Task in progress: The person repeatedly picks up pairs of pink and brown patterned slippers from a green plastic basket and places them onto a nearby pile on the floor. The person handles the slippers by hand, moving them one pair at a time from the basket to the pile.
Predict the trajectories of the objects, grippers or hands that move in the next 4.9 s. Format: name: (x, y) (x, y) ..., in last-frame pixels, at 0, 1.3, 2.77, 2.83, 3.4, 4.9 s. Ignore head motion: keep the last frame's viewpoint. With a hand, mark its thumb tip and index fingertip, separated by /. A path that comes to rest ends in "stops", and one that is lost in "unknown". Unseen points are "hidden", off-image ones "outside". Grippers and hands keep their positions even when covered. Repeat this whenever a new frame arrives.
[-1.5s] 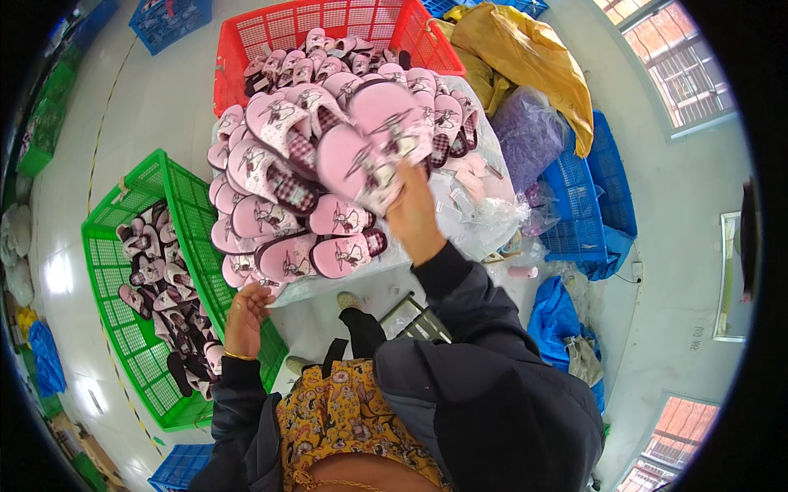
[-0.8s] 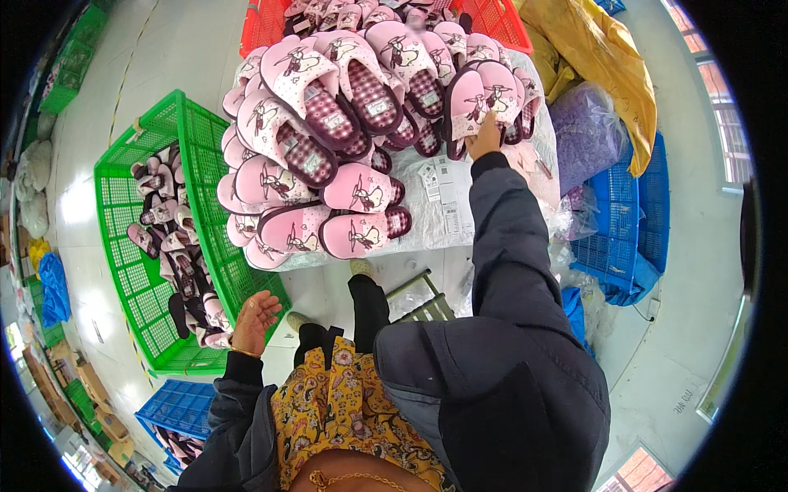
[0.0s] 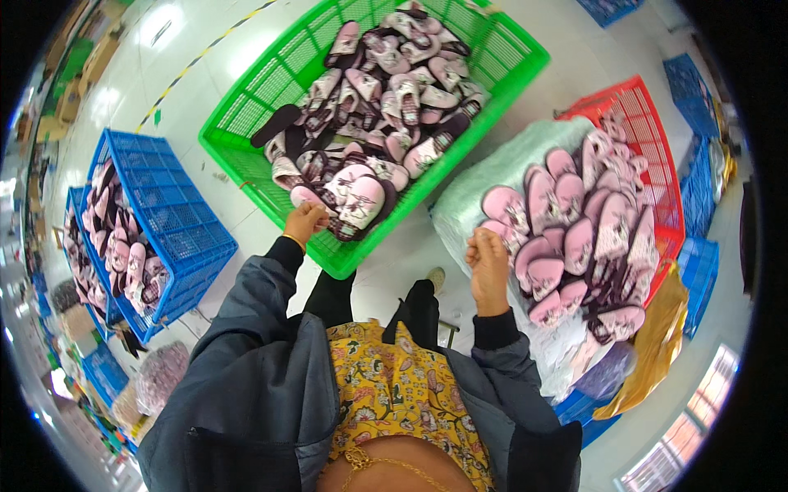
pair of pink patterned slippers: hidden (328, 96) (573, 250) (592, 271) (634, 285) hidden
left hand: (322, 206)/(324, 209) (245, 155)/(242, 157) (329, 230)/(327, 231) (340, 228)/(338, 228) (376, 247)/(370, 245) (253, 167)/(249, 165)
right hand: (483, 234)/(477, 233) (325, 99)/(341, 82) (561, 288)/(575, 279) (584, 305)/(598, 300) (628, 302)/(634, 299) (360, 140)/(361, 138)

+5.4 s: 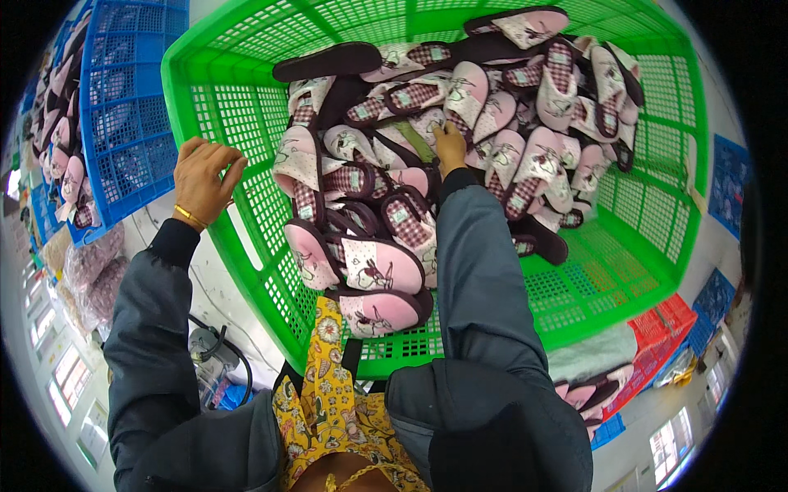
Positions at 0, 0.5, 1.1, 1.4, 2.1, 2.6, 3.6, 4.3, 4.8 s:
pair of pink patterned slippers: (416, 93) (416, 93) (416, 93) (452, 108) (428, 124) (397, 107) (366, 105) (394, 106) (352, 98)
single pink patterned slipper: (464, 98) (483, 107) (472, 103) (486, 121) stops
right hand: (433, 127)/(443, 125) (476, 109)/(470, 121) (436, 97)/(436, 115) (444, 114)/(437, 125) (426, 129)/(419, 136) (393, 127)/(398, 129) (364, 123)/(374, 131) (385, 123)/(386, 134) (305, 112)/(325, 118)

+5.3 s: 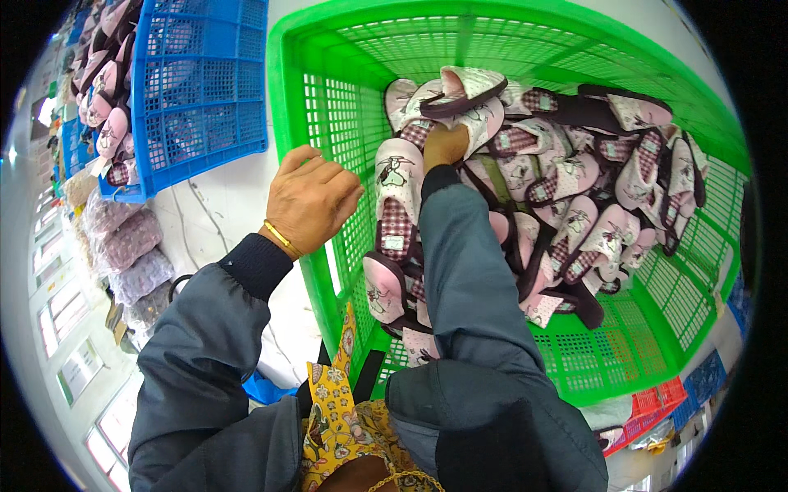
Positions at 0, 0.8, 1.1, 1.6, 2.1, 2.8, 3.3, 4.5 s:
pair of pink patterned slippers: (462, 111) (608, 365) (524, 479) outside (465, 481) (473, 453) (473, 453) hidden
left hand: (356, 191)/(350, 188) (387, 222)/(384, 205) (343, 292)/(340, 288) (343, 348)/(336, 337) (410, 407)/(406, 393) (383, 420)/(375, 406) (366, 350)/(364, 339) (347, 134)/(337, 133)
right hand: (446, 121)/(452, 125) (575, 419)/(605, 420) outside outside (446, 488)/(455, 490) (439, 458)/(444, 458) (404, 424)/(399, 425) (496, 192)/(509, 190)

